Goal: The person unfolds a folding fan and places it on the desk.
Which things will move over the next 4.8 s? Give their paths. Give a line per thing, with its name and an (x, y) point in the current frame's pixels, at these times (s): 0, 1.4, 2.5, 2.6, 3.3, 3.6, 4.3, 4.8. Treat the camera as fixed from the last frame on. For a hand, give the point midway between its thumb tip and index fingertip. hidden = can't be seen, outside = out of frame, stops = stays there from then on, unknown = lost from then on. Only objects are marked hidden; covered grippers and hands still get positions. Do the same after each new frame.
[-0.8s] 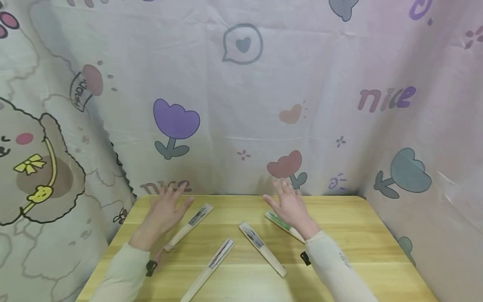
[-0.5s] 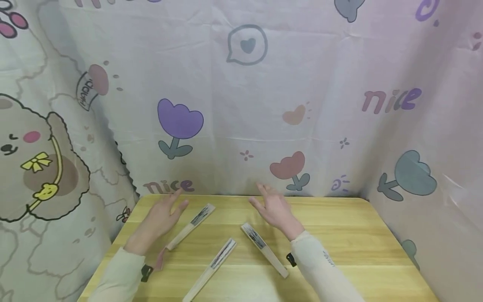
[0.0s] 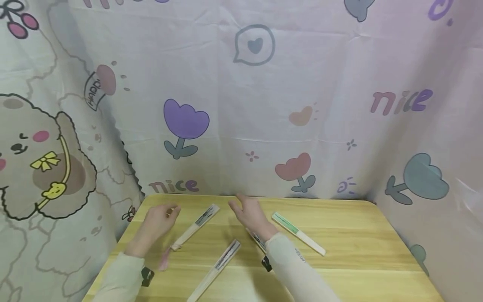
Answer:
floral folding fan with pink tassel: (195, 227) (197, 226) (199, 226) (200, 223) (204, 217) (205, 215) (206, 207) (204, 203)
left hand: (172, 209) (186, 227) (191, 227) (190, 224) (194, 219) (196, 220) (187, 216) (185, 216)
right hand: (227, 199) (198, 230) (197, 228) (197, 225) (199, 219) (202, 219) (211, 213) (214, 209)

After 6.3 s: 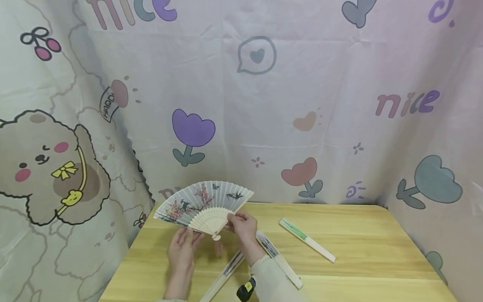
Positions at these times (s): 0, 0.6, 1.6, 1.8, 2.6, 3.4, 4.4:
floral folding fan with pink tassel: (207, 207) (206, 211) (196, 214) (194, 216) (186, 227) stops
left hand: (183, 228) (182, 230) (174, 244) (172, 248) (166, 253) (163, 254) (192, 251)
right hand: (224, 216) (224, 218) (218, 224) (217, 226) (209, 231) (208, 233) (228, 231)

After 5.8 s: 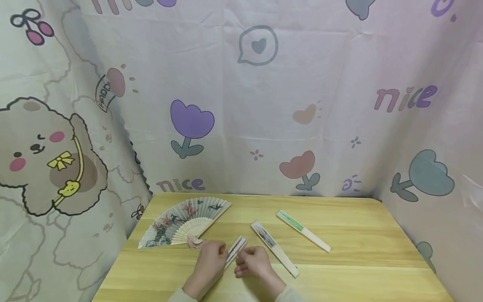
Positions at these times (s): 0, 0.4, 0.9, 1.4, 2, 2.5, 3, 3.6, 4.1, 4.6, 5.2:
folding fan with red blossoms: (228, 261) (230, 262) (230, 265) (235, 251) (233, 244) (231, 240) (229, 232) (233, 224) (235, 219) (235, 215) (236, 208)
left hand: (221, 252) (225, 258) (227, 254) (229, 235) (225, 229) (221, 227) (211, 223) (207, 219) (206, 217) (203, 216) (199, 217)
right hand: (232, 259) (232, 257) (232, 252) (234, 233) (229, 226) (227, 223) (234, 218) (245, 213) (251, 210) (255, 208) (260, 205)

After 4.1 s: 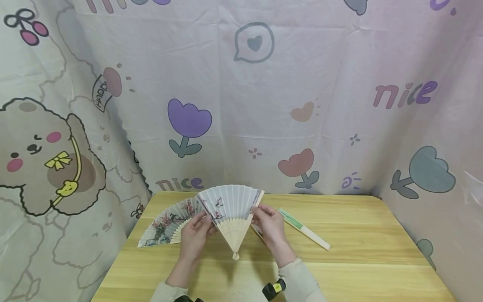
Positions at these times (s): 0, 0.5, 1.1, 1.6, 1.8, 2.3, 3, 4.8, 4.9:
folding fan with red blossoms: (232, 218) (233, 214) (233, 207) (232, 198) (233, 195) (226, 196) (200, 215) (184, 253) (183, 253)
left hand: (204, 216) (201, 215) (197, 216) (191, 215) (190, 215) (180, 223) (154, 250) unknown
right hand: (249, 208) (253, 206) (258, 204) (266, 204) (267, 204) (262, 207) (236, 217) (217, 246) (218, 247)

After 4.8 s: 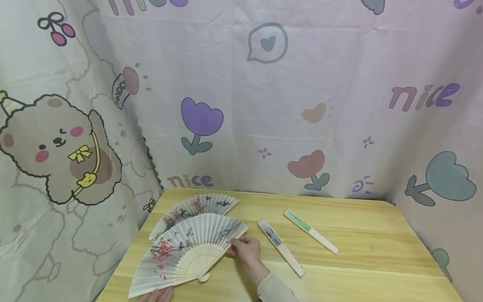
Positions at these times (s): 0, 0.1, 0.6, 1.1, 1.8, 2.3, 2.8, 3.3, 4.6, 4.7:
folding fan with blossoms and birds: (281, 247) (281, 247) (281, 247) (281, 247) (281, 247) (281, 247) (279, 249) (280, 245) (275, 228) (271, 229)
right hand: (225, 243) (225, 244) (227, 245) (239, 237) (267, 232) (277, 236) (277, 242) (273, 243) (264, 225) (262, 224)

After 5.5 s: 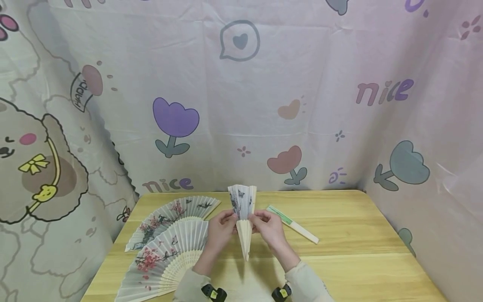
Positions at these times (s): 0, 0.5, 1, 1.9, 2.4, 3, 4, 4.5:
folding fan with blossoms and birds: (244, 221) (242, 216) (241, 213) (240, 203) (240, 201) (239, 197) (236, 189) (235, 192)
left hand: (231, 216) (225, 214) (219, 215) (210, 212) (209, 212) (204, 213) (197, 215) (197, 219)
right hand: (245, 217) (249, 216) (252, 213) (257, 208) (259, 207) (260, 206) stops

